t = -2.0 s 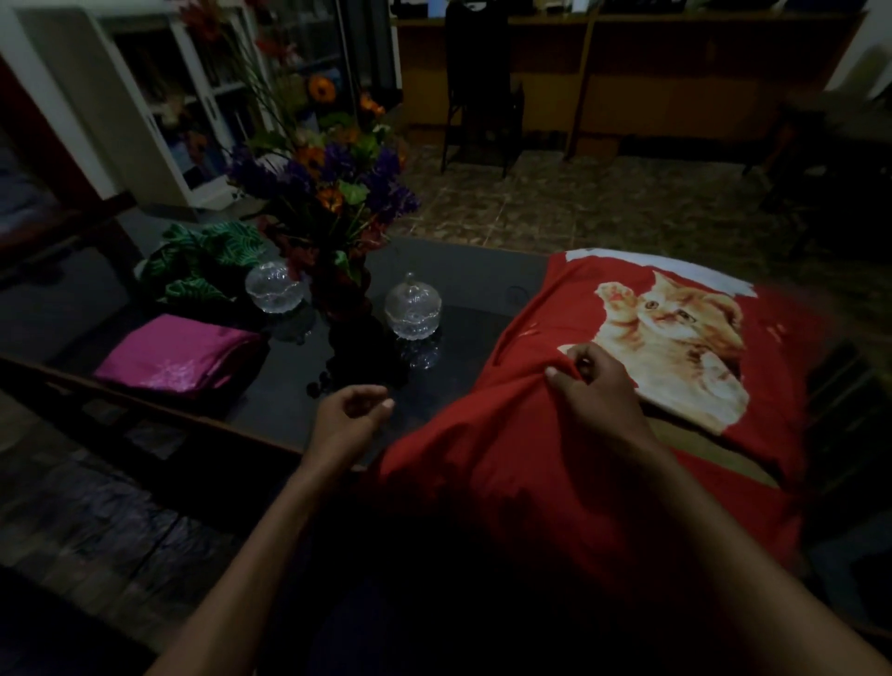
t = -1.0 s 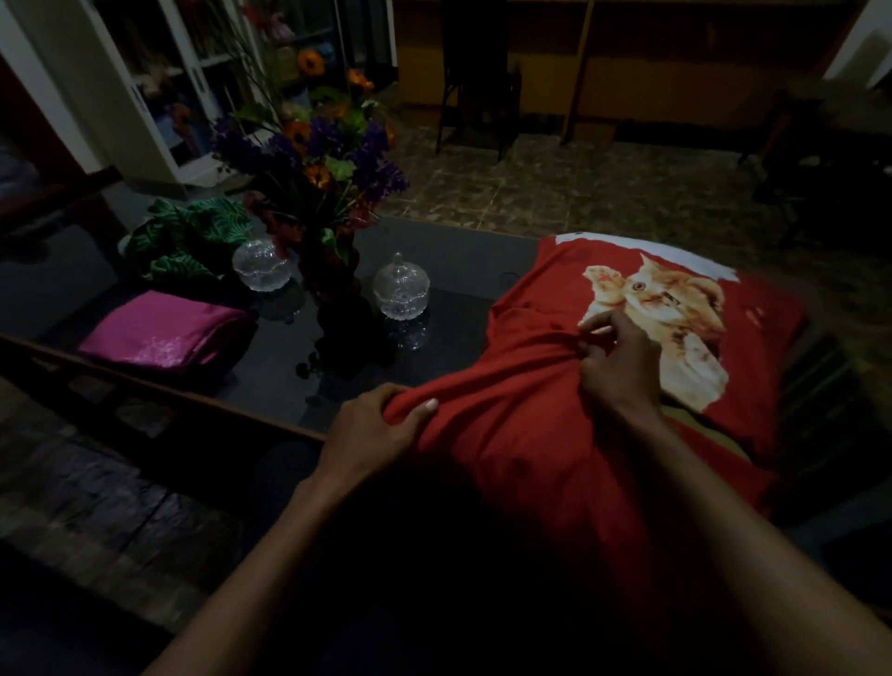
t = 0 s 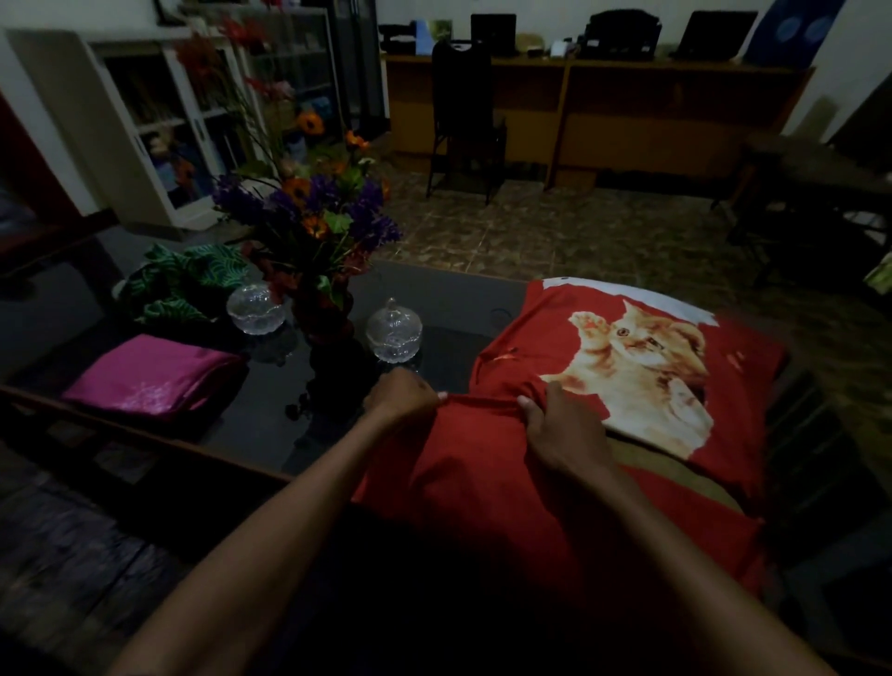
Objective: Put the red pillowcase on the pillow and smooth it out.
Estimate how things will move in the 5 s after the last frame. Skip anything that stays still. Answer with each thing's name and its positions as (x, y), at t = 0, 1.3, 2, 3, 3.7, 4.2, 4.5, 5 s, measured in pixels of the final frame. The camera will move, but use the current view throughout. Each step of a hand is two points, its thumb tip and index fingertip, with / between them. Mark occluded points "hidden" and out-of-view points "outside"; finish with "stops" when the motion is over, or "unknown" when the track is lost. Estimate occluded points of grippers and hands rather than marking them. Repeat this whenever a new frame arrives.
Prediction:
pillow in red kitten-print pillowcase: (592, 432) (594, 435) (597, 435) (592, 479) (594, 474) (585, 462) (583, 470) (586, 456)
left hand: (450, 397)/(431, 416) (444, 427)/(431, 439) (438, 408)/(421, 421) (462, 523)/(440, 524) (575, 576)/(573, 586) (543, 571)/(533, 572) (510, 576)/(494, 620) (612, 456)/(601, 411)
right hand: (524, 394)/(541, 402) (543, 400)/(553, 403) (545, 403)/(549, 397) (577, 506)/(594, 468) (595, 427)/(622, 433) (617, 443)/(606, 427) (621, 466)/(656, 426) (627, 505)/(632, 463)

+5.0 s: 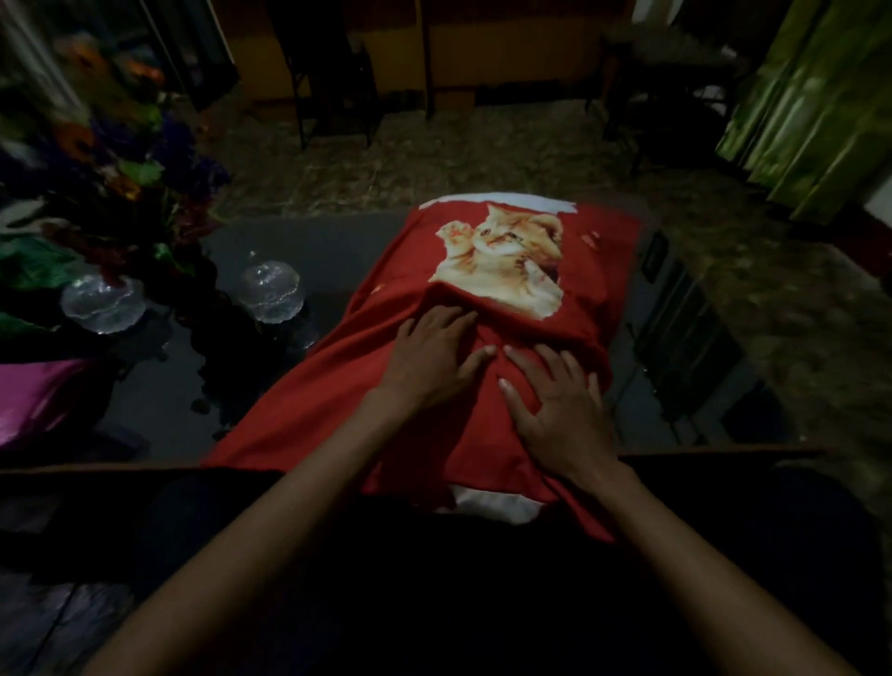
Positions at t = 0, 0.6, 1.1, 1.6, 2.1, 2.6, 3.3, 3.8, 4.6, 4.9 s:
pillow in red kitten-print pillowcase: (467, 355) (483, 344) (492, 346) (482, 340) (480, 334) (477, 340) (475, 345) (472, 341) (469, 332) (464, 327)
left hand: (489, 348)/(475, 311) (502, 370)/(495, 329) (553, 326)/(537, 315) (516, 310)/(506, 289) (408, 347)/(403, 354) (464, 455)/(459, 441) (466, 513)/(491, 496) (502, 492)/(520, 482) (482, 309)/(466, 311) (459, 299)/(451, 286)
right hand: (506, 386)/(510, 350) (532, 407)/(554, 350) (601, 386)/(618, 377) (590, 353)/(594, 360) (606, 365)/(604, 358) (612, 363)/(613, 352) (580, 351)/(587, 351) (559, 329)/(563, 331) (593, 394)/(589, 374) (566, 383)/(578, 364)

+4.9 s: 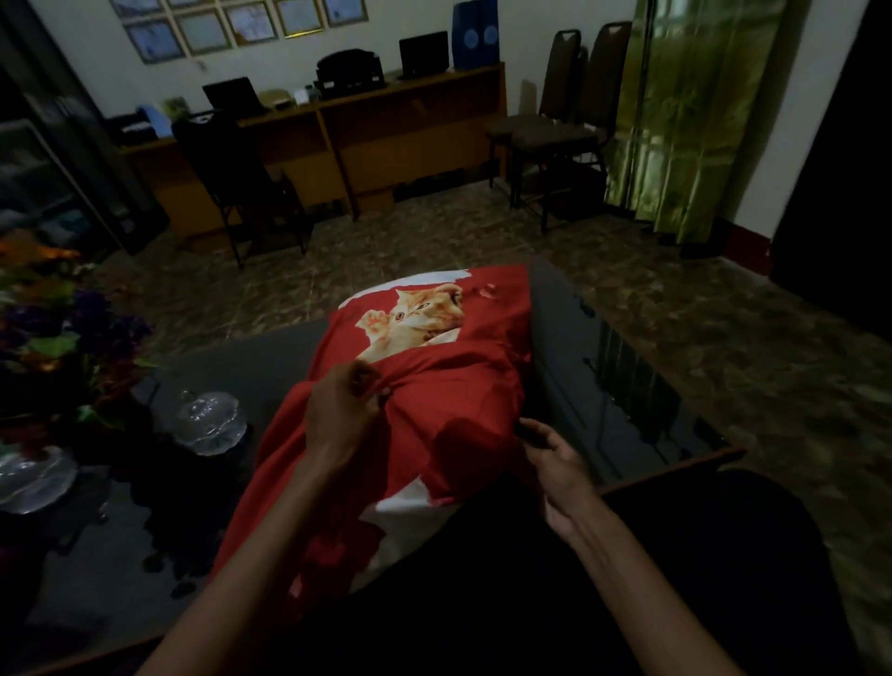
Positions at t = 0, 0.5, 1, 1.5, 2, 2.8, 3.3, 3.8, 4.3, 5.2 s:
pillow in red kitten-print pillowcase: (397, 415) (397, 419) (405, 413) (403, 408) (402, 421) (413, 432) (408, 426) (416, 422) (406, 424) (410, 416)
left hand: (388, 390)/(379, 380) (440, 406)/(424, 412) (464, 354)/(447, 361) (521, 370)/(509, 370) (484, 449)/(476, 432) (467, 550)/(466, 524) (273, 539)/(246, 541) (324, 452)/(318, 479) (297, 448)/(302, 474) (290, 448)/(290, 464)
right hand: (503, 446)/(511, 424) (516, 452)/(517, 434) (519, 424)/(520, 409) (519, 397)/(508, 405) (593, 441)/(591, 452) (534, 440)/(535, 436) (372, 470)/(382, 426) (363, 487)/(383, 425) (372, 475)/(388, 436) (323, 448)/(330, 445)

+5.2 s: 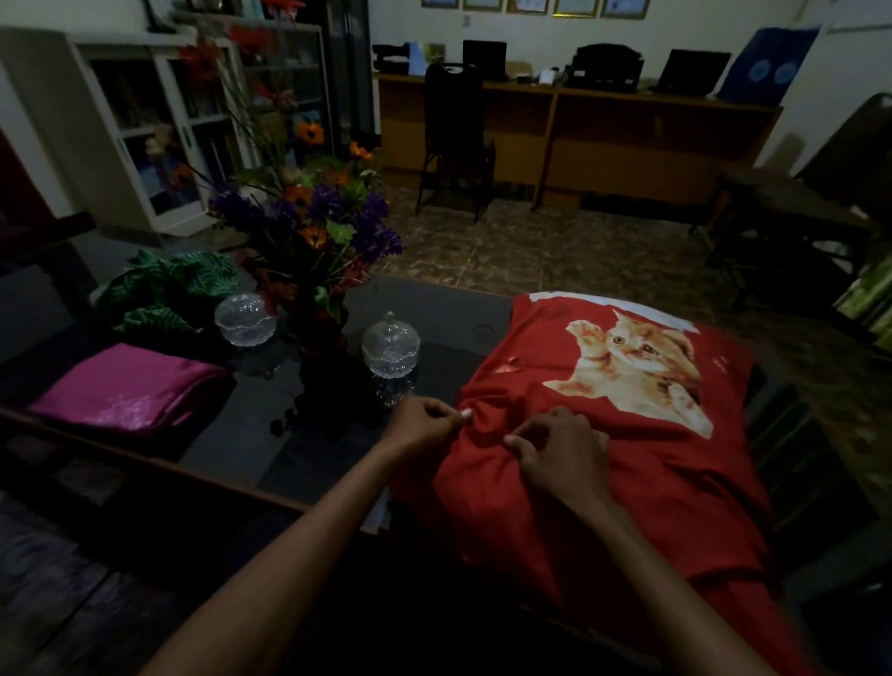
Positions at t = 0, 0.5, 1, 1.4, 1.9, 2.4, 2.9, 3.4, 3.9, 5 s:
left hand: (469, 415)/(462, 429) (473, 464)/(465, 482) (466, 480)/(456, 488) (451, 506)/(429, 513) (457, 491)/(452, 484) (444, 486)/(438, 489) (439, 467)/(429, 485) (438, 508)/(424, 479) (435, 506)/(409, 489) (431, 529)/(447, 498)
right hand: (506, 435)/(510, 435) (543, 441)/(537, 435) (534, 465)/(536, 451) (519, 479)/(518, 467) (516, 472)/(517, 457) (489, 448)/(470, 434) (520, 435)/(509, 415) (488, 468)/(472, 452) (466, 503)/(467, 489) (509, 477)/(491, 467)

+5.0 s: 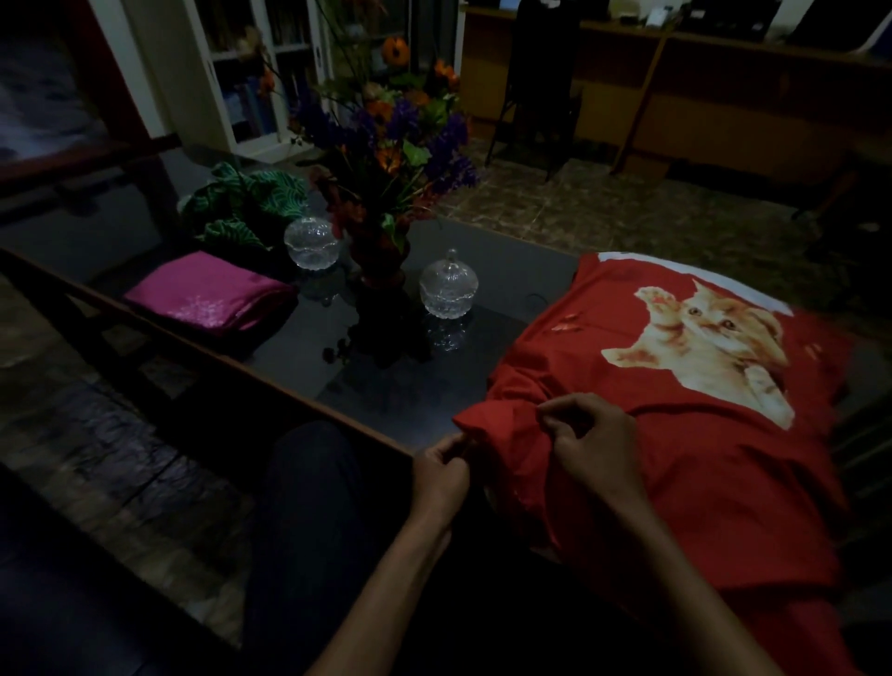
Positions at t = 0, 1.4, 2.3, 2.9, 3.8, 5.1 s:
pillow in red kitten-print pillowcase: (672, 432) (677, 441) (668, 433) (664, 429) (661, 423) (652, 425)
left hand: (467, 463)/(488, 436) (500, 431)/(478, 435) (486, 436)/(478, 426) (484, 434)/(454, 452) (503, 424)/(476, 438) (475, 418)/(460, 398)
right hand: (554, 426)/(538, 411) (578, 488)/(570, 463) (560, 421)/(553, 398) (525, 381)/(529, 360) (568, 355)/(567, 341) (642, 347)/(647, 343)

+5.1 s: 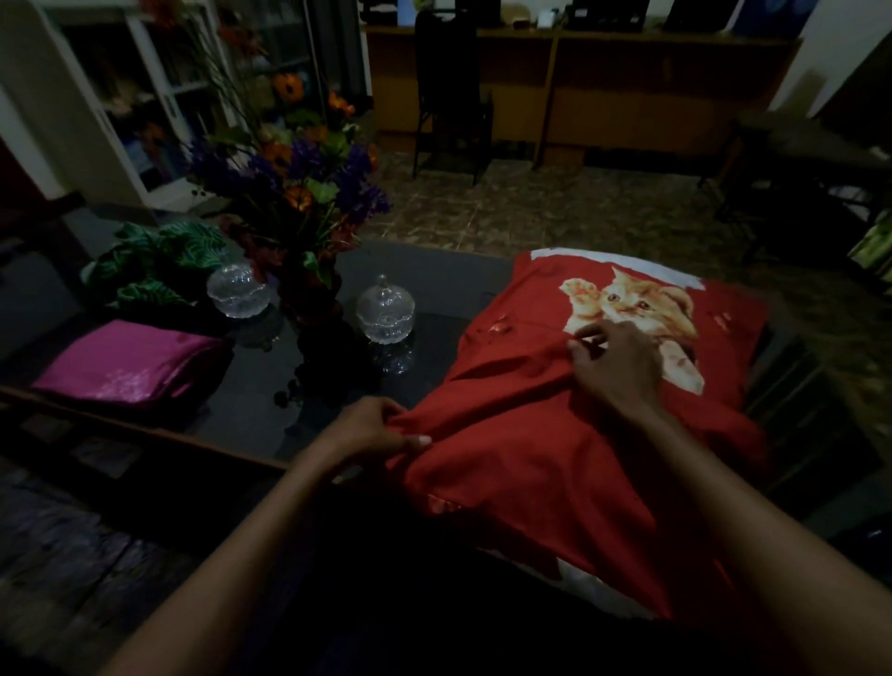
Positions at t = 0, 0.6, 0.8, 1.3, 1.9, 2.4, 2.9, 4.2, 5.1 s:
pillow in red kitten-print pillowcase: (592, 415) (595, 407) (588, 406) (578, 402) (596, 415) (596, 418) (596, 410) (601, 411) (593, 411)
left hand: (428, 442)/(412, 424) (447, 436)/(410, 444) (442, 447)/(400, 455) (432, 441)/(410, 409) (546, 435)/(515, 379) (600, 389)/(600, 365) (732, 386)/(701, 377) (728, 384)/(728, 357) (591, 393)/(574, 354)
right hand: (571, 343)/(575, 337) (488, 336)/(500, 336) (458, 354)/(478, 356) (506, 332)/(524, 320) (610, 376)/(624, 364) (687, 378)/(708, 373) (722, 497)/(735, 453) (710, 547)/(707, 491) (655, 371)/(662, 367)

